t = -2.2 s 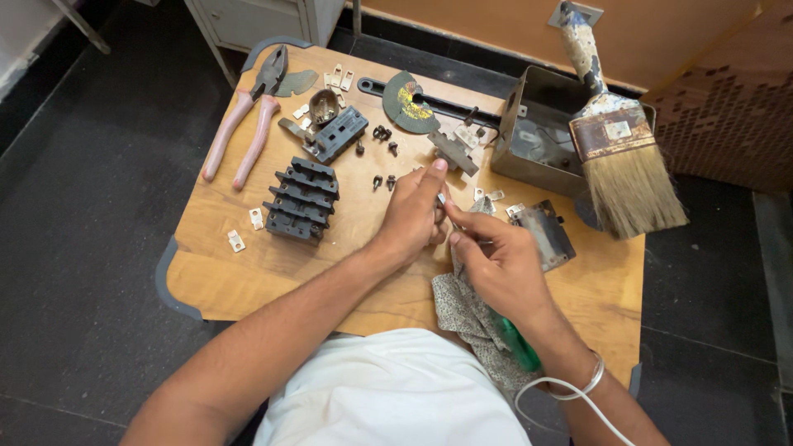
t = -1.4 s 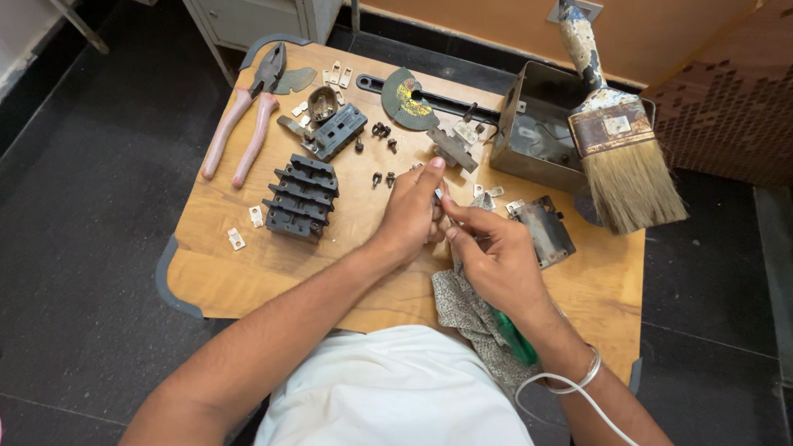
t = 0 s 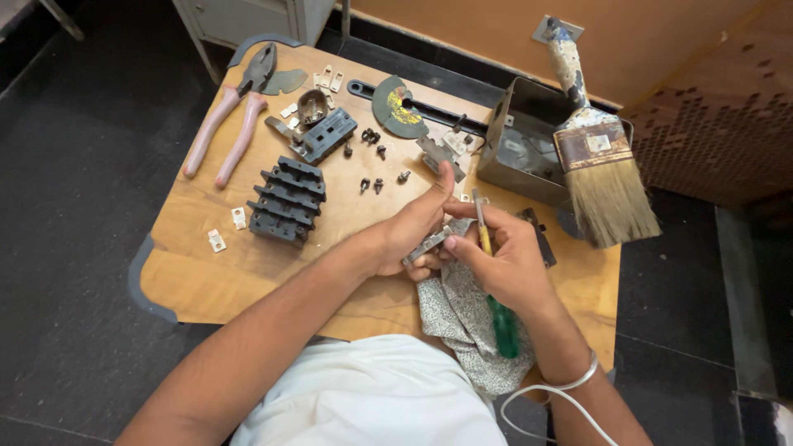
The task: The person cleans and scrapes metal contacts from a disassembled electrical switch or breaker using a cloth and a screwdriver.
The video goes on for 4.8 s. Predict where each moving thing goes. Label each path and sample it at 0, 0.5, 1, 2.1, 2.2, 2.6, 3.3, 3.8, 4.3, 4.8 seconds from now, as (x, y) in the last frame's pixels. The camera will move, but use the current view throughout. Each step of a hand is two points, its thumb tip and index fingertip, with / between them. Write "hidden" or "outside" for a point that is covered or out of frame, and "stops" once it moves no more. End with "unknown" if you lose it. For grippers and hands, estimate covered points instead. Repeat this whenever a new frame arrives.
green-handled screwdriver: (493, 278) (496, 274) (491, 292) (469, 284) (469, 285) (471, 291) (470, 297) stops
metal contact strip: (436, 240) (439, 234) (411, 223) (419, 218) (420, 218) (423, 218) stops
left hand: (435, 161)/(476, 224) (453, 205)/(464, 221) (414, 231)/(419, 214) (412, 231)/(411, 216) (413, 231)/(410, 219) (407, 232)/(412, 225) stops
right hand: (452, 239)/(450, 209) (455, 240)/(456, 224) (460, 236)/(452, 234) (440, 256)/(431, 229) (442, 256)/(431, 229) (443, 255)/(434, 230) (440, 260)/(430, 236) (444, 259)/(435, 231) stops

